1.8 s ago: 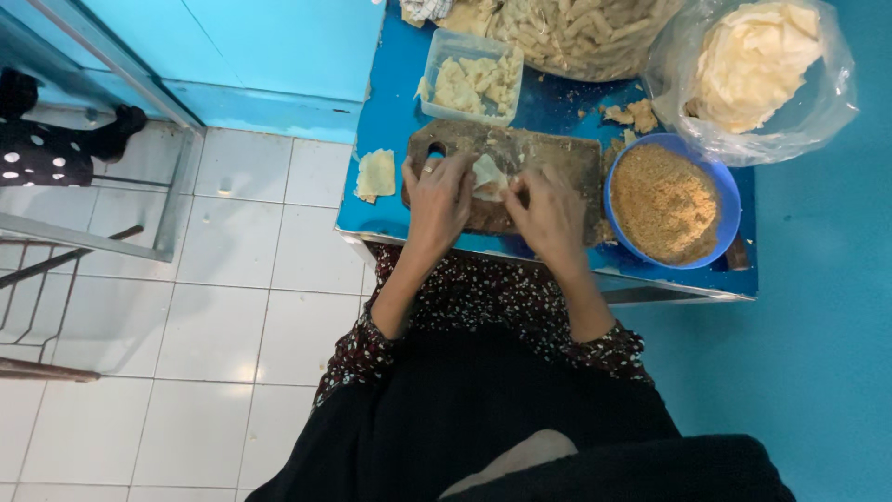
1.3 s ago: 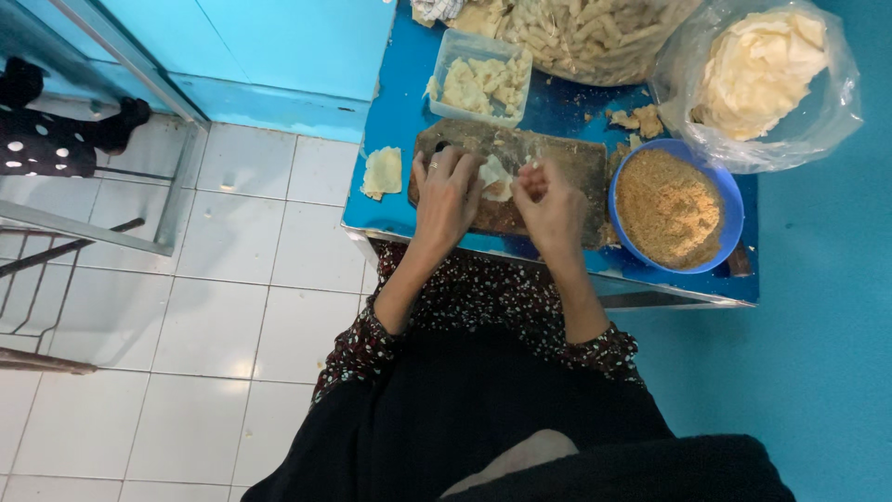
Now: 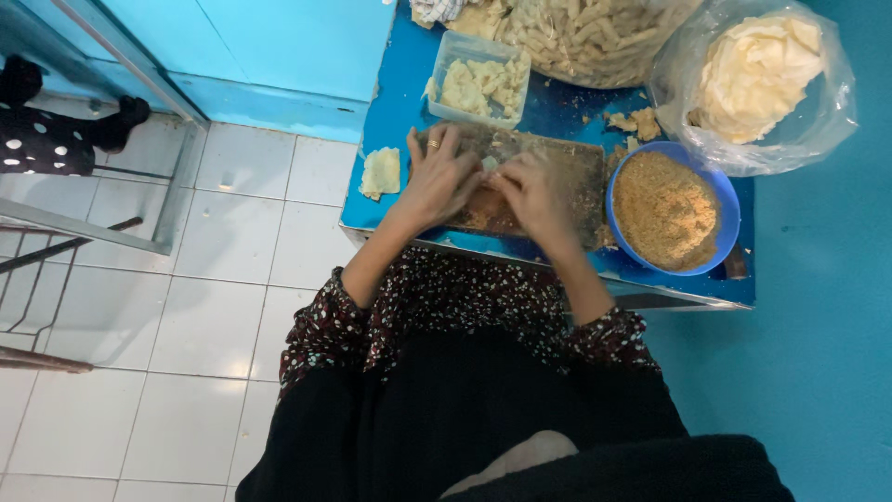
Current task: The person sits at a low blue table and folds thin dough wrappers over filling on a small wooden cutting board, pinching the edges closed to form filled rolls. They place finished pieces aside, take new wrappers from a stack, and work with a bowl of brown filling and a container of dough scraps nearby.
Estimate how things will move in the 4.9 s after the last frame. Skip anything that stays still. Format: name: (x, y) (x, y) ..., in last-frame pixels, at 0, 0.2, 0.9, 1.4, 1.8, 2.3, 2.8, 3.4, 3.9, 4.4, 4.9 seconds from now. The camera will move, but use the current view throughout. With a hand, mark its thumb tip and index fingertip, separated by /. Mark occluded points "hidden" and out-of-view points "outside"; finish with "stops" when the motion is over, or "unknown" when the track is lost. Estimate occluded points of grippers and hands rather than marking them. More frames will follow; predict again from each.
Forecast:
thin dough wrapper folded into a small roll: (489, 165) (486, 165) (490, 165) (492, 165) (488, 175) (487, 175) (491, 167) (483, 190) (479, 187) stops
left hand: (484, 174)/(477, 167) (484, 175)/(474, 169) (484, 172)/(479, 159) (478, 174)/(479, 165) (484, 177)/(477, 169) (478, 177)/(474, 166) (481, 148)/(471, 126) (470, 195)/(475, 179) (470, 199)/(474, 180) (472, 187)/(472, 181) (472, 187)/(479, 177)
right hand: (488, 176)/(495, 172) (485, 168)/(493, 164) (490, 166)/(497, 161) (495, 182)/(502, 173) (495, 185)/(505, 175) (495, 185)/(504, 175) (498, 161)/(497, 150) (480, 200)/(484, 171) (489, 200)/(493, 169) (487, 185)/(488, 159) (560, 196)/(570, 180)

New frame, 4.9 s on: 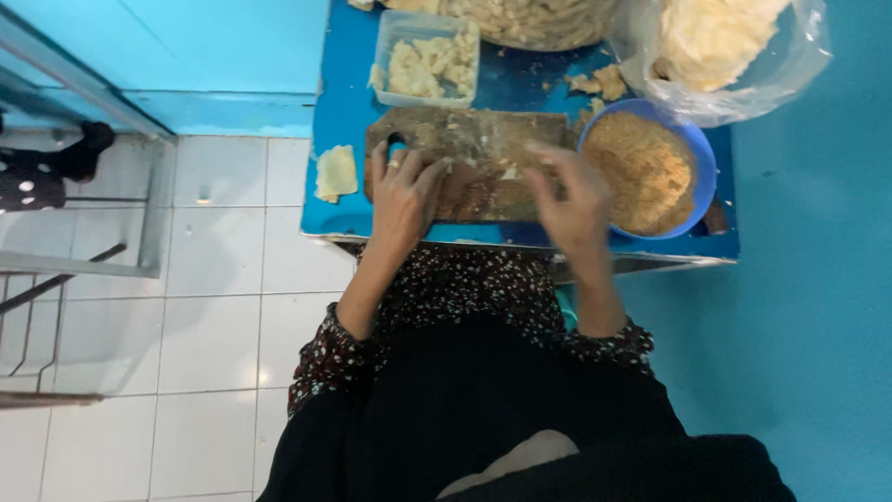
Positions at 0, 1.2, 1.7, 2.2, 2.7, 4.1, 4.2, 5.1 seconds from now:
thin dough wrapper folded into a small roll: (447, 166) (450, 164) (451, 163) (451, 163) (451, 164) (458, 181) (473, 183) (484, 207)
knife with dark wooden handle: (715, 218) (734, 223) (775, 238) (504, 207) (496, 214) (717, 250) (706, 231) (703, 235)
left hand: (440, 174)/(445, 162) (454, 176)/(446, 169) (445, 172)/(441, 166) (448, 174)/(443, 172) (447, 176)/(442, 174) (461, 187)/(454, 166) (469, 188)/(464, 167) (480, 214)/(481, 190)
right hand: (529, 172)/(536, 154) (738, 260)/(752, 254) (766, 293)/(770, 284) (529, 248)/(534, 217) (527, 255)/(522, 228) (712, 257)/(732, 245) (696, 241)/(717, 225) (705, 215)/(725, 206)

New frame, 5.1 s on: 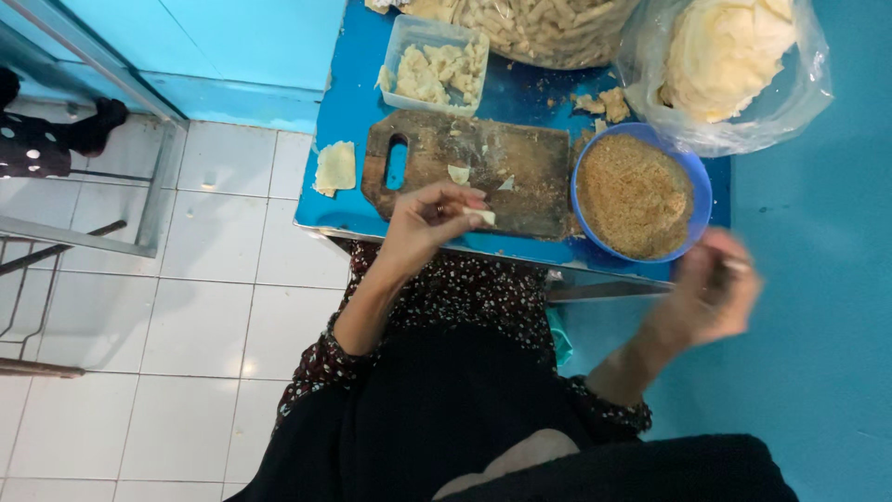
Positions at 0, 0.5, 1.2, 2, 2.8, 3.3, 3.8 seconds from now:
thin dough wrapper folded into a small roll: (479, 216) (408, 195) (434, 209) (440, 215) (455, 215) (465, 213) (476, 211)
left hand: (474, 223)/(478, 199) (401, 205)/(399, 186) (425, 216)/(423, 202) (440, 217)/(439, 203) (455, 227)/(452, 212) (459, 218)/(459, 207) (460, 221)/(467, 207)
right hand: (697, 244)/(718, 237) (500, 138)/(482, 117) (460, 99)/(461, 91) (449, 219)/(443, 216) (467, 212)/(483, 177) (481, 208)/(492, 177) (488, 211)/(504, 175)

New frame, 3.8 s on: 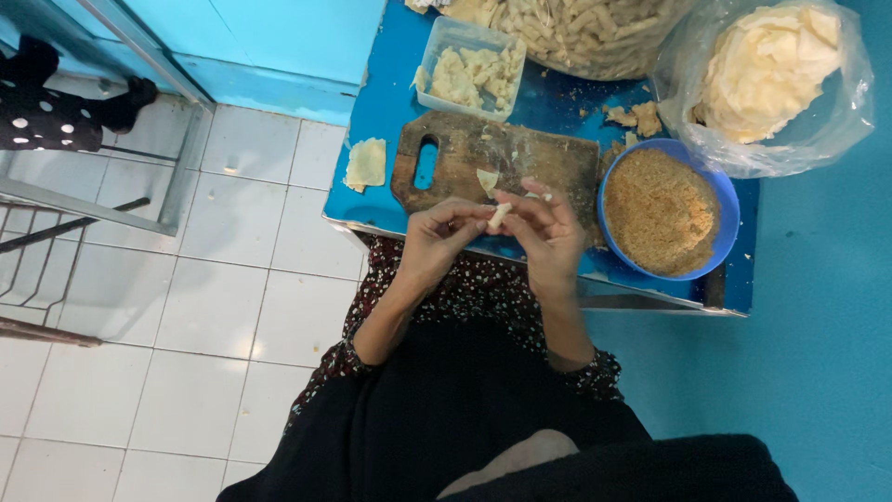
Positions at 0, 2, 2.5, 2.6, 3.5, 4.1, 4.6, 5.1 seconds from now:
thin pale dough wrapper: (365, 163) (365, 163) (365, 163) (371, 159) (495, 201) (473, 184) (489, 188) (480, 184)
small triangular dough scrap: (486, 180) (486, 180) (488, 182) (488, 179) hidden hidden (515, 165) (515, 165)
left hand: (482, 224)/(490, 210) (418, 194)/(415, 179) (370, 165)/(349, 148) (383, 164)/(363, 149) (416, 174)/(408, 168) (460, 173)/(462, 174) (478, 193)/(472, 179) (472, 195)/(475, 186)

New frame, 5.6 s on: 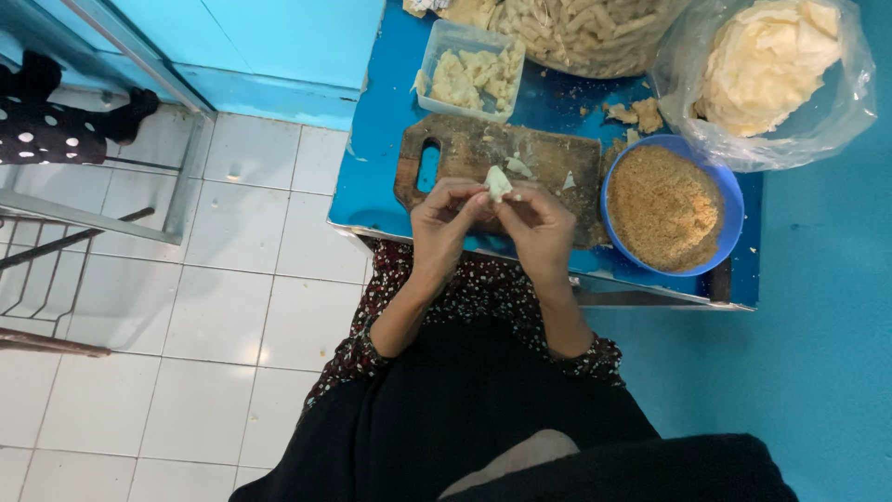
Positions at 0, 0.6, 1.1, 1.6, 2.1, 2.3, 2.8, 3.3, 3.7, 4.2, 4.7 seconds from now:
thin pale dough wrapper: (498, 184) (487, 195) (440, 180) (430, 175) (485, 216) (492, 214) (494, 203) (487, 201) (485, 193) (489, 201) (489, 201)
thin pale dough wrapper with ragged edge: hidden (513, 179) (565, 160) (482, 194) (482, 186) (482, 186) hidden hidden hidden hidden hidden
left hand: (480, 199)/(482, 192) (477, 198)/(479, 198) (414, 183)/(412, 182) (400, 184)/(404, 184) (470, 208)/(455, 199) (472, 212)/(466, 201) (475, 215)/(478, 201) (469, 218)/(476, 204) (482, 214)/(479, 196) (488, 212)/(482, 207) (496, 226)/(486, 204)
right hand: (501, 204)/(505, 194) (531, 187)/(524, 182) (567, 167)/(583, 152) (496, 200)/(505, 152) (492, 211)/(511, 169) (496, 207)/(516, 168) (517, 178)/(524, 151) (503, 195)/(503, 182) (492, 210)/(493, 199) (549, 174)/(514, 155) (541, 147)/(500, 132)

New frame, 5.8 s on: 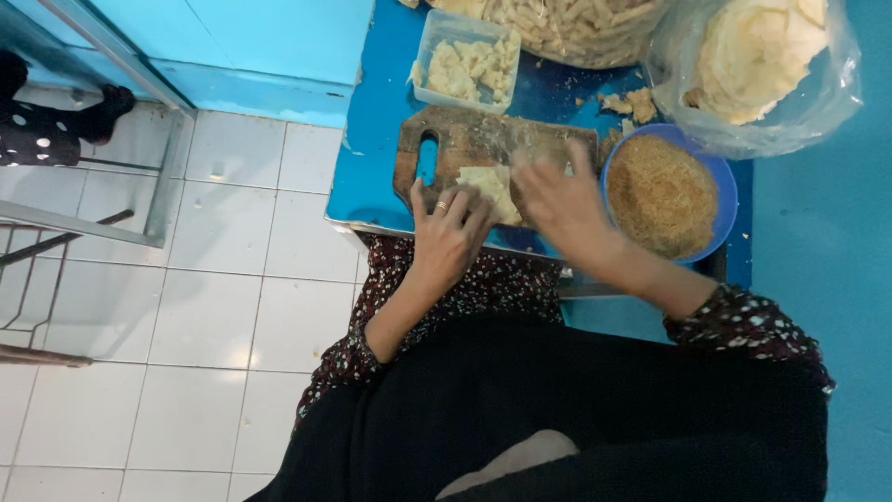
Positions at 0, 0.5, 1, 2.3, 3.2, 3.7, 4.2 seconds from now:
left hand: (492, 218)/(486, 203) (500, 224)/(488, 203) (512, 231)/(489, 202) (466, 198)/(462, 189) (464, 200)/(455, 195) (472, 199)/(468, 197) (464, 200)/(461, 183)
right hand: (539, 198)/(515, 165) (499, 112)/(504, 107) (515, 124)/(511, 104) (625, 203)/(613, 176) (501, 202)/(519, 179) (512, 214)/(529, 204) (513, 211)/(527, 205)

